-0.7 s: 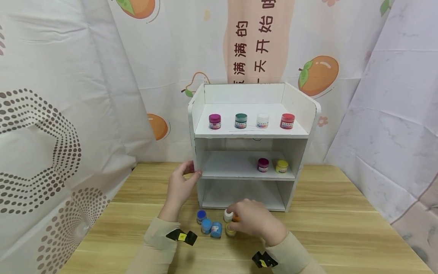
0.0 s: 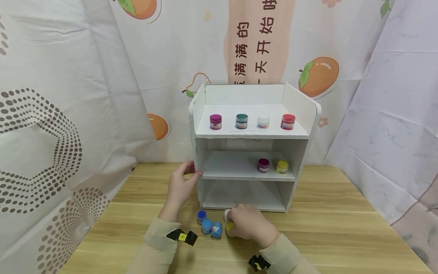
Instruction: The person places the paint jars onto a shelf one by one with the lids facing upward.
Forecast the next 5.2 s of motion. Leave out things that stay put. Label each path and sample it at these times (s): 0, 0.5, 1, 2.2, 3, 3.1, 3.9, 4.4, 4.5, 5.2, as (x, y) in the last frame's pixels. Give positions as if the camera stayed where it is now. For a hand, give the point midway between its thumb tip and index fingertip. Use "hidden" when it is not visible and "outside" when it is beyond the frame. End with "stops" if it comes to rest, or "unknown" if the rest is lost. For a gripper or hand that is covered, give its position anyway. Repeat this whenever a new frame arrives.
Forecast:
yellow paint jar: (230, 229) (230, 229) (234, 218) (243, 198) (246, 166) (245, 165) (242, 161) stops
right hand: (236, 233) (237, 231) (236, 221) (246, 201) (249, 168) (249, 167) stops

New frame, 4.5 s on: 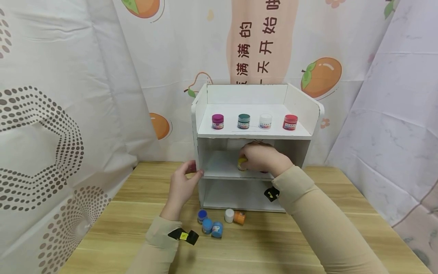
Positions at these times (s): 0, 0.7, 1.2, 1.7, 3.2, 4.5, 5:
right hand: (247, 167) (247, 167) (244, 163) (243, 167) (244, 196) (241, 219) (241, 220)

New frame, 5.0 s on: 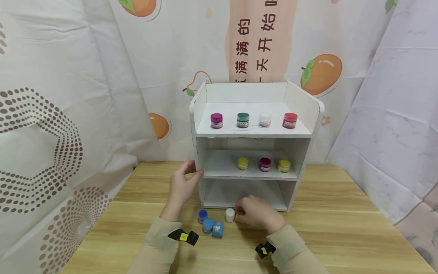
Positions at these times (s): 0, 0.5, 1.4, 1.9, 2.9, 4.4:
orange paint jar: (240, 215) (248, 214) (247, 217) (247, 215) (246, 217) (248, 220)
right hand: (242, 219) (251, 220) (251, 224) (251, 221) (252, 221) (254, 217)

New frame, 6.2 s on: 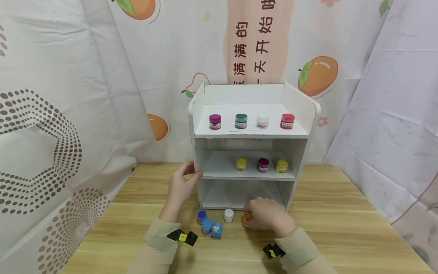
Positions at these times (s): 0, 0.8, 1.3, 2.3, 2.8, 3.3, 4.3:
orange paint jar: (247, 220) (247, 220) (247, 220) (247, 209) (247, 204) (246, 195) (230, 166)
right hand: (251, 223) (251, 221) (251, 224) (250, 213) (250, 210) (250, 197) (231, 169)

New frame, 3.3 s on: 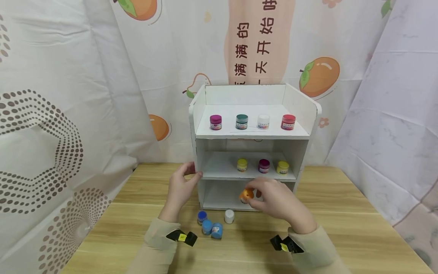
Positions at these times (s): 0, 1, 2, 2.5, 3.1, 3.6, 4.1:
orange paint jar: (246, 196) (230, 167) (217, 162) stops
right hand: (250, 198) (232, 169) (218, 165) (219, 166) (221, 161) (249, 170) (295, 159)

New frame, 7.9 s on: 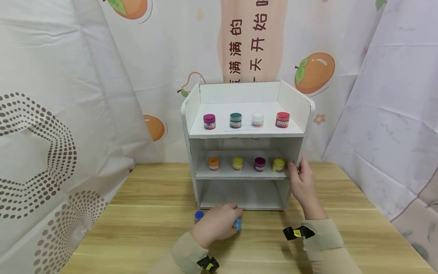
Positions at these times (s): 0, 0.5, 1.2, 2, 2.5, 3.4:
light blue paint jar: (237, 225) (236, 230) (235, 234) stops
left hand: (241, 228) (240, 233) (238, 238) (238, 227) (240, 235) (241, 233)

